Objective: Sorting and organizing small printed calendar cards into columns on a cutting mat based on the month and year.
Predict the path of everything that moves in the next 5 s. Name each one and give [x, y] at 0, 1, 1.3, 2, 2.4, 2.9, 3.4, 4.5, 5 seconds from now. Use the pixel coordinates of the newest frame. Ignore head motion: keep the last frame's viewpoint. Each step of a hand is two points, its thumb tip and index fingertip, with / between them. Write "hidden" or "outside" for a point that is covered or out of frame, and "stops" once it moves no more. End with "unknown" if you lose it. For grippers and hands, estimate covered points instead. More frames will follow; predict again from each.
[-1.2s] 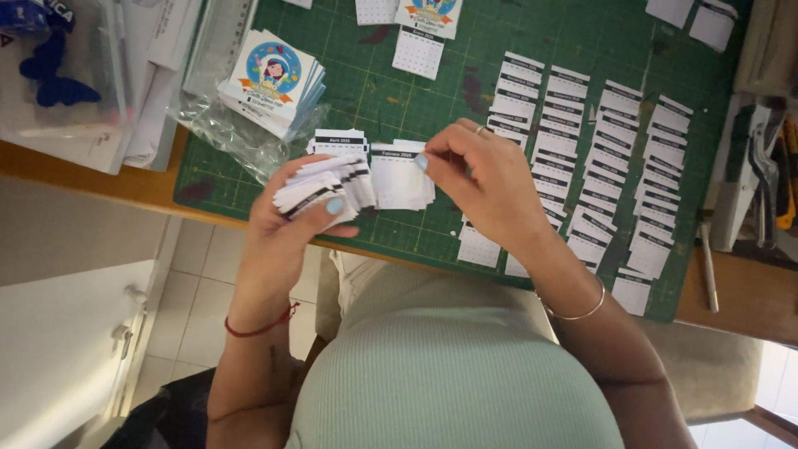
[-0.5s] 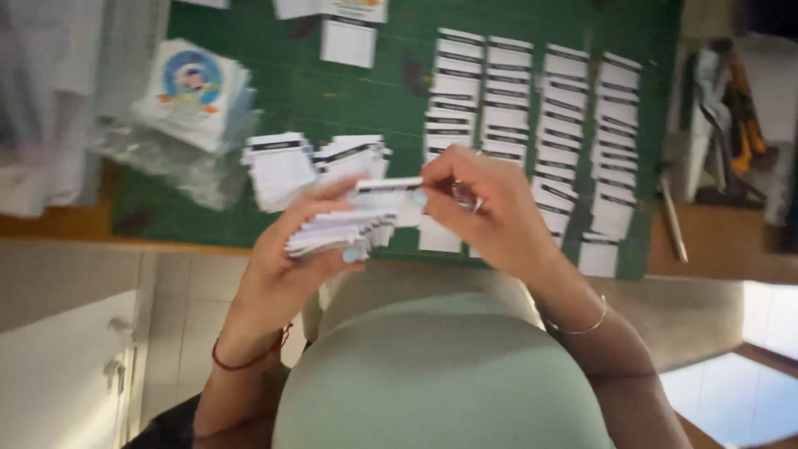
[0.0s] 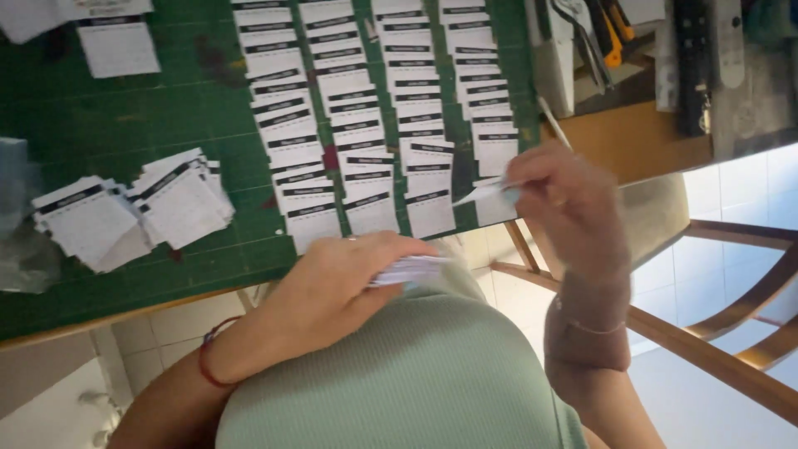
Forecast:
stack of small calendar cards: [407, 271] [518, 268] [518, 269] [517, 269] [520, 269] [521, 271] [468, 284] [160, 234] [153, 234]
Febrero 2026 calendar card: [485, 192] [522, 158] [520, 156] [517, 158] [510, 170] [503, 168] stops
left hand: [399, 287]/[431, 252] [500, 270]/[534, 255] [501, 272]/[532, 255] [502, 271]/[532, 258] [503, 271]/[529, 260] [509, 265]/[535, 257] [428, 278]/[491, 268] [167, 248]/[119, 193] [161, 250]/[104, 201]
right hand: [511, 192]/[508, 187] [552, 153]/[552, 144] [552, 153]/[551, 144] [545, 159]/[538, 150] [541, 163]/[527, 158] [533, 165]/[522, 145] [532, 191]/[513, 198] [529, 142]/[512, 128] [524, 115]/[510, 103]

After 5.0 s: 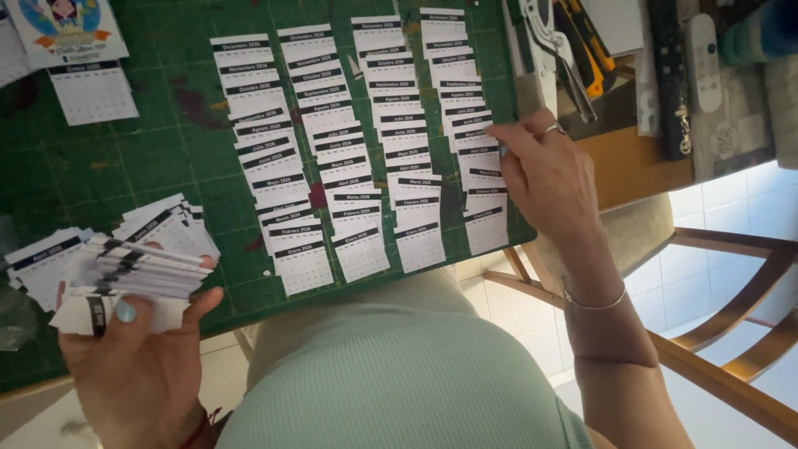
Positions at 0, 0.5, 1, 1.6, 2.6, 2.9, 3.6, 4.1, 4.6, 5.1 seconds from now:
stack of small calendar cards: [135, 283] [128, 287] [131, 291] [137, 297] [118, 316] [116, 317] [85, 334] stops
left hand: [143, 300]/[83, 252] [131, 305]/[82, 254] [133, 308]/[75, 263] [141, 311]/[88, 262] [116, 335]/[70, 277] [114, 336]/[71, 279] [96, 353]/[59, 309] [92, 356]/[45, 311] [93, 355]/[47, 311] [94, 355]/[54, 307]
right hand: [510, 148]/[496, 135] [506, 132]/[487, 121] [501, 135]/[482, 125] [498, 134]/[475, 122] [488, 49]/[469, 43] [484, 46]/[460, 46] [461, 128]/[432, 136] [447, 242]/[429, 250] [448, 218]/[429, 214] [445, 185]/[424, 183]

